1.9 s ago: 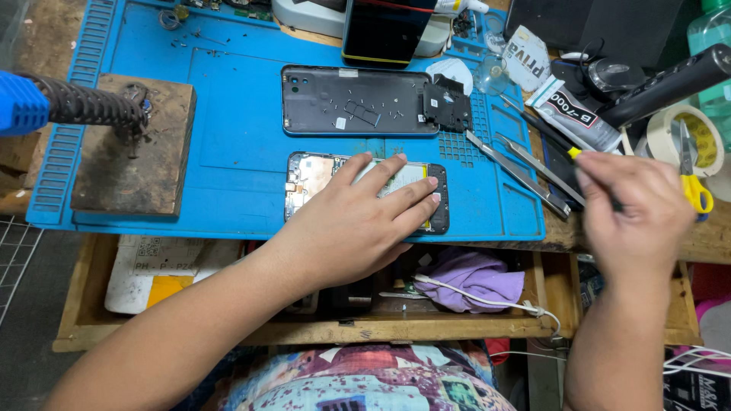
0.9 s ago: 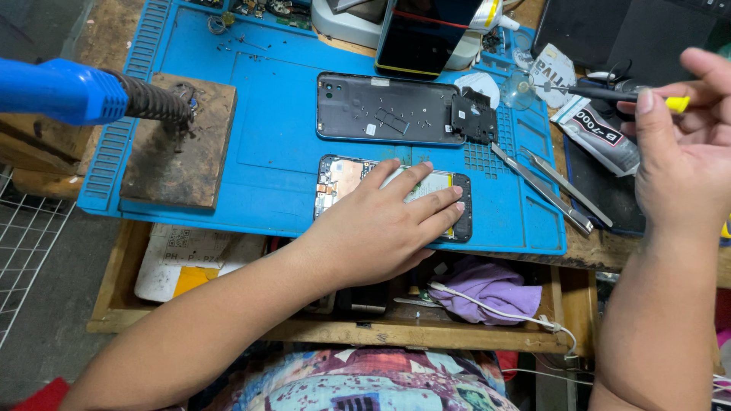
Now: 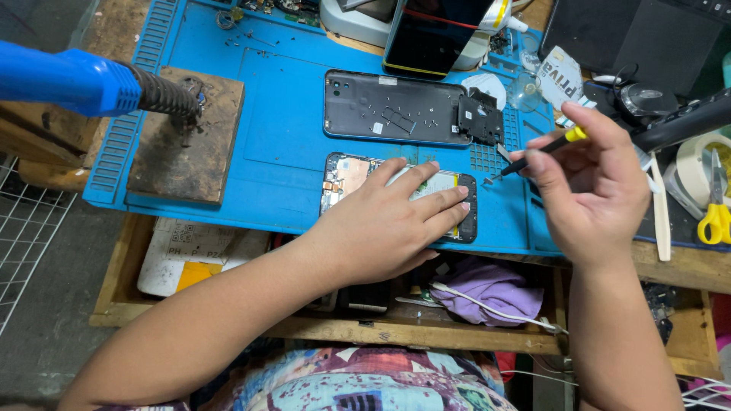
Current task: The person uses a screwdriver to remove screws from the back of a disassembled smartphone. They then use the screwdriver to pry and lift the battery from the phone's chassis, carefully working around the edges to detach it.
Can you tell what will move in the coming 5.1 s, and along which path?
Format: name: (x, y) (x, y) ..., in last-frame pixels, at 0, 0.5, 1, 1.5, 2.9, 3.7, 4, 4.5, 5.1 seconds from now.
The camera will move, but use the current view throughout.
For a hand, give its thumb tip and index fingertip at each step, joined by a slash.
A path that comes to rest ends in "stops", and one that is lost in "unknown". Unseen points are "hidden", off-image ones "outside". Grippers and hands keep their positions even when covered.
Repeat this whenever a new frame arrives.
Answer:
black precision screwdriver with yellow cap: (539, 153) (481, 109) (487, 112) (506, 70) (583, 134) (532, 172) (528, 172) (526, 173) (534, 173)
black motherboard cover plate: (480, 118) (481, 120) (490, 106) stops
left hand: (434, 255)/(464, 205) (433, 257)/(467, 206) (434, 258)/(469, 208) (434, 257)/(466, 208) (438, 245)/(465, 204) (438, 239)/(462, 200) (438, 235)/(462, 200) stops
right hand: (538, 154)/(570, 108) (471, 137)/(477, 103) (485, 118)/(486, 109) (513, 70)/(508, 62) (585, 124)/(582, 130) (525, 170)/(538, 166) (522, 172)/(536, 164) (520, 174)/(538, 161) (526, 170)/(545, 161)

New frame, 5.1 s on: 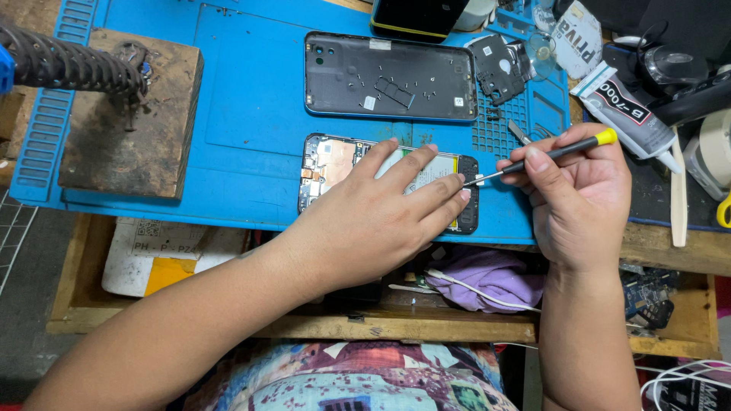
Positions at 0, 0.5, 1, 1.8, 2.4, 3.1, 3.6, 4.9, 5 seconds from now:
black precision screwdriver with yellow cap: (545, 158) (549, 161) (550, 163) (527, 163) (526, 165) (523, 167) (519, 174) (524, 169) (522, 175)
right hand: (537, 155)/(559, 144) (538, 160)/(566, 151) (533, 164)/(569, 155) (490, 170)/(574, 122) (491, 177)/(578, 131) (502, 176)/(567, 137) (504, 186)/(558, 141) (497, 179)/(565, 140) (486, 184)/(560, 153)

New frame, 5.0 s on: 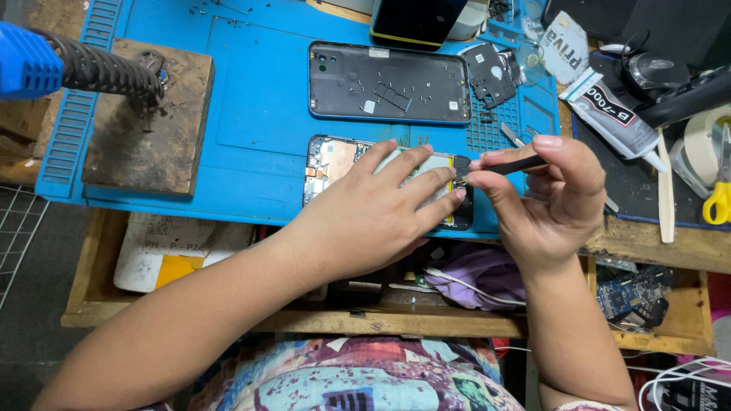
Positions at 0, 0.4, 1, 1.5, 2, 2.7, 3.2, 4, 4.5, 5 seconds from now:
black precision screwdriver with yellow cap: (511, 168) (511, 163) (511, 164) (514, 162) (508, 167) (565, 143) (536, 151) (684, 178) (681, 173) (554, 52)
opened smartphone chassis with battery: (388, 182) (388, 182) (388, 182) (388, 182) (388, 182) (388, 182) (388, 182) (408, 197) (404, 195) (394, 202)
left hand: (429, 227)/(454, 192) (428, 232)/(455, 194) (430, 227)/(454, 190) (429, 226)/(457, 201) (430, 227)/(460, 204) (426, 220)/(454, 189) (430, 232)/(464, 194) (440, 209)/(487, 186) (435, 247)/(464, 186) (437, 258)/(441, 180)
right hand: (478, 178)/(544, 145) (491, 175)/(547, 133) (491, 177)/(549, 136) (488, 177)/(545, 126) (490, 184)/(546, 140) (531, 163)/(616, 110) (507, 169)/(575, 118) (654, 179)/outside (619, 177)/outside (516, 78)/(597, 14)

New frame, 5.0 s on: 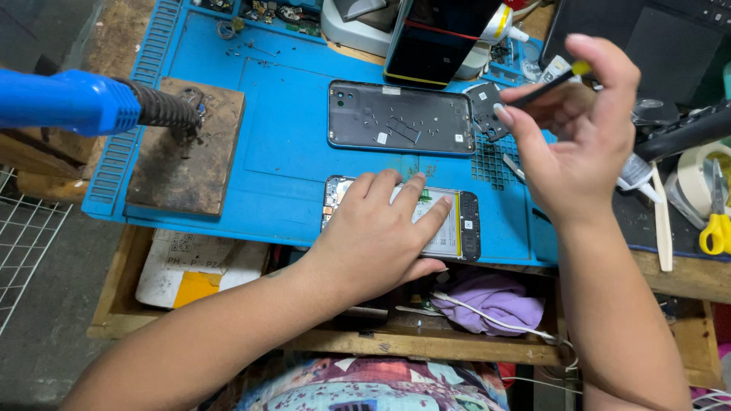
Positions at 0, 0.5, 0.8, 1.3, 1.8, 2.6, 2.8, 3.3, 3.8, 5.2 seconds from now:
black precision screwdriver with yellow cap: (541, 90) (511, 68) (508, 72) (574, 97) (544, 138) (585, 150) (548, 185) (535, 188) (513, 195) (517, 190)
left hand: (440, 271)/(444, 199) (439, 271)/(443, 197) (438, 270)/(442, 196) (438, 269)/(441, 196) (441, 178)/(431, 152) (382, 139)/(390, 131) (356, 123)/(365, 116) (402, 140)/(407, 115) (452, 257)/(456, 191) (456, 260)/(453, 194)
right hand: (510, 111)/(575, 60) (489, 79)/(538, 42) (486, 83)/(537, 46) (544, 122)/(628, 72) (509, 157)/(597, 120) (541, 168)/(637, 124) (514, 194)/(592, 152) (503, 195)/(570, 159) (490, 202)/(527, 171) (518, 193)/(525, 170)

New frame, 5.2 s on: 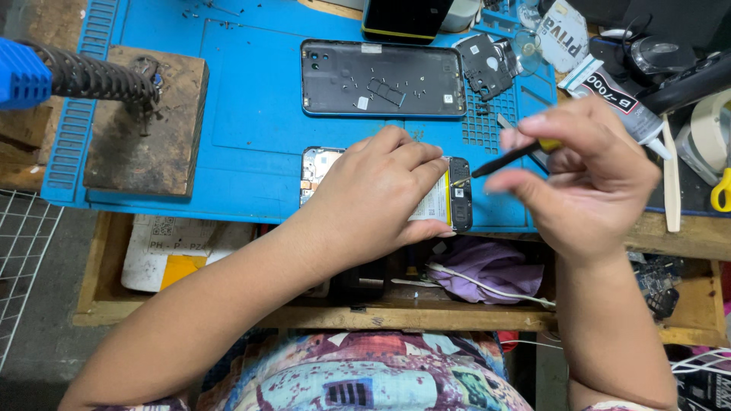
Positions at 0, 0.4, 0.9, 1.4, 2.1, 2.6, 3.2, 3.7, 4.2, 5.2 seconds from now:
black precision screwdriver with yellow cap: (509, 158) (499, 160) (509, 154) (502, 164) (592, 152) (479, 192) (463, 192) (474, 192) (538, 200) (515, 207)
small black speaker cover: (460, 194) (460, 194) (460, 194) (460, 194) (460, 194) (455, 194) (458, 194) (474, 190) (504, 198) (479, 190)
left hand: (445, 236)/(441, 164) (447, 235)/(441, 160) (446, 234)/(442, 159) (445, 234)/(441, 162) (456, 191)/(443, 180) (408, 165)/(390, 162) (406, 167)/(390, 166) (403, 167)/(390, 165) (411, 164)/(400, 161) (409, 165)/(400, 159)
right hand: (511, 161)/(517, 135) (497, 175)/(513, 138) (497, 160)/(523, 118) (495, 178)/(523, 129) (562, 165)/(662, 110) (512, 178)/(458, 172) (507, 167)/(447, 178) (500, 162)/(474, 169) (547, 179)/(529, 180) (485, 233)/(484, 181)

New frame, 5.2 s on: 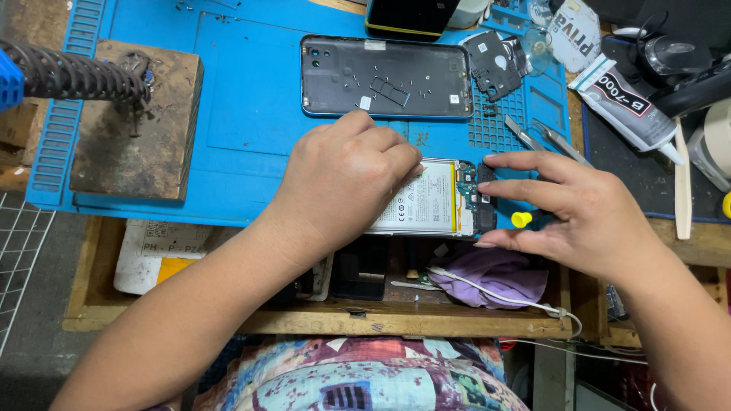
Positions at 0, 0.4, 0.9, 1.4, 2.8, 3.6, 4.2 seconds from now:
black precision screwdriver with yellow cap: (522, 218) (544, 215) (518, 219) (511, 228) (515, 201) (521, 235) (617, 266)
small black speaker cover: (485, 200) (488, 196) (465, 201) (464, 199) (468, 197) (469, 204) (469, 206)
left hand: (413, 173)/(404, 167) (407, 175)/(406, 166) (405, 175)/(405, 168) (403, 173)/(401, 169) (431, 254)/(437, 240) (442, 251)/(451, 238) (461, 251)/(453, 221)
right hand: (490, 244)/(491, 190) (489, 242)/(512, 189) (475, 247)/(473, 196) (476, 242)/(465, 199) (482, 228)/(470, 165) (489, 245)/(480, 188) (624, 294)/(615, 244)

